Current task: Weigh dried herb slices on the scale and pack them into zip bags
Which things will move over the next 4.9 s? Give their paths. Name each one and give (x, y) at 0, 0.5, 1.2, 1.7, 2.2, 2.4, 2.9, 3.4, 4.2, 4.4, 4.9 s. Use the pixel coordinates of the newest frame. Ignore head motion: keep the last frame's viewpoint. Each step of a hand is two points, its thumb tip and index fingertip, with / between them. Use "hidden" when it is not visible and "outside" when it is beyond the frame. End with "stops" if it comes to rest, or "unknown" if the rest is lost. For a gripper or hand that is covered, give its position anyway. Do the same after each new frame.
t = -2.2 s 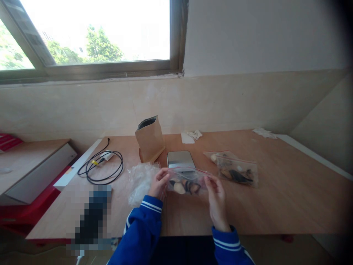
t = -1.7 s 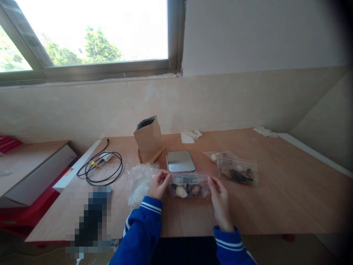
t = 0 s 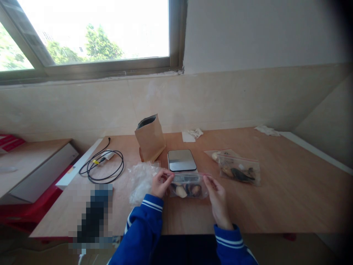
right hand: (205, 178)/(202, 175) (208, 178)/(204, 176) (208, 179)/(206, 178) (207, 178)/(203, 176) (201, 178)/(198, 175) (201, 178)/(198, 176) (201, 179)/(199, 176) (200, 179)/(198, 175) (197, 179)/(195, 177) (196, 179)/(194, 178) (189, 181)/(188, 178)

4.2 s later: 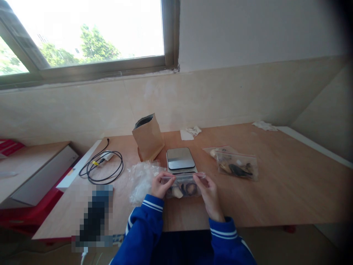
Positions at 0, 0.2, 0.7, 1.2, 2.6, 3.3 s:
right hand: (195, 176)/(194, 175) (194, 176)/(192, 176) (187, 178)/(187, 176) (188, 179)/(187, 177) (183, 181)/(182, 184) (181, 182)/(180, 183)

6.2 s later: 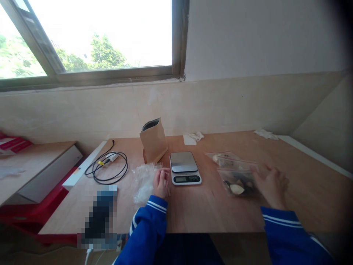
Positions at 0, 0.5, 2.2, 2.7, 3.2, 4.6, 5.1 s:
brown paper pouch with red label: (154, 141) (154, 141) (165, 167) (164, 167) (164, 166) (163, 160) (164, 160)
left hand: (162, 171)/(168, 171) (147, 165)/(134, 158) (150, 165)/(149, 157) (149, 166)/(151, 156) stops
right hand: (253, 167)/(263, 167) (234, 181)/(241, 173) unknown

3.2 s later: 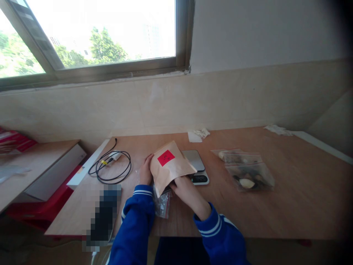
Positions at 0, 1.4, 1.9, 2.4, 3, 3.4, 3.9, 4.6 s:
brown paper pouch with red label: (169, 166) (168, 159) (169, 159) (169, 163) (168, 154) (168, 148) stops
right hand: (168, 181)/(164, 170) (198, 161)/(195, 158) (169, 165)/(163, 161) unknown

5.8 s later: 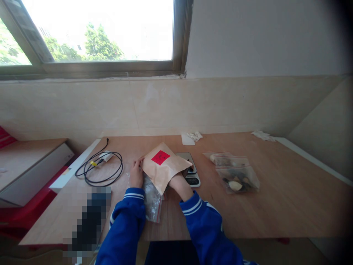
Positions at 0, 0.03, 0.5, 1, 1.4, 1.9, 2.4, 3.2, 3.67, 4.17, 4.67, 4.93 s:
brown paper pouch with red label: (163, 166) (163, 166) (163, 166) (162, 160) (157, 148) (154, 145) (154, 145) (157, 148) (158, 150) (164, 161) (162, 159) (159, 158)
small bunch of dried herb slices: hidden hidden hidden hidden (187, 164) (178, 168) stops

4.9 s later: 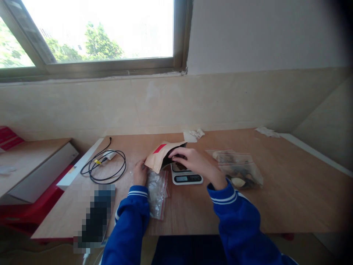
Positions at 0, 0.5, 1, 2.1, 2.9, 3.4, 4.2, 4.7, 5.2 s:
brown paper pouch with red label: (161, 155) (156, 143) (154, 142) (150, 141) (158, 149) (164, 157) (160, 155) (161, 149) (160, 149)
pinch of dried herb slices: (170, 158) (192, 158) (192, 158) (192, 158) hidden hidden hidden hidden hidden
dried herb slice: hidden hidden hidden hidden hidden hidden hidden (203, 153) (194, 151)
left hand: (146, 166)/(147, 158) (148, 162)/(148, 161) (147, 162)/(147, 161) (140, 161)/(138, 157) (147, 166)/(147, 158) stops
right hand: (174, 158)/(169, 158) (198, 148)/(197, 149) (203, 154)/(200, 151) (213, 161)/(204, 163) (167, 149)/(162, 151) unknown

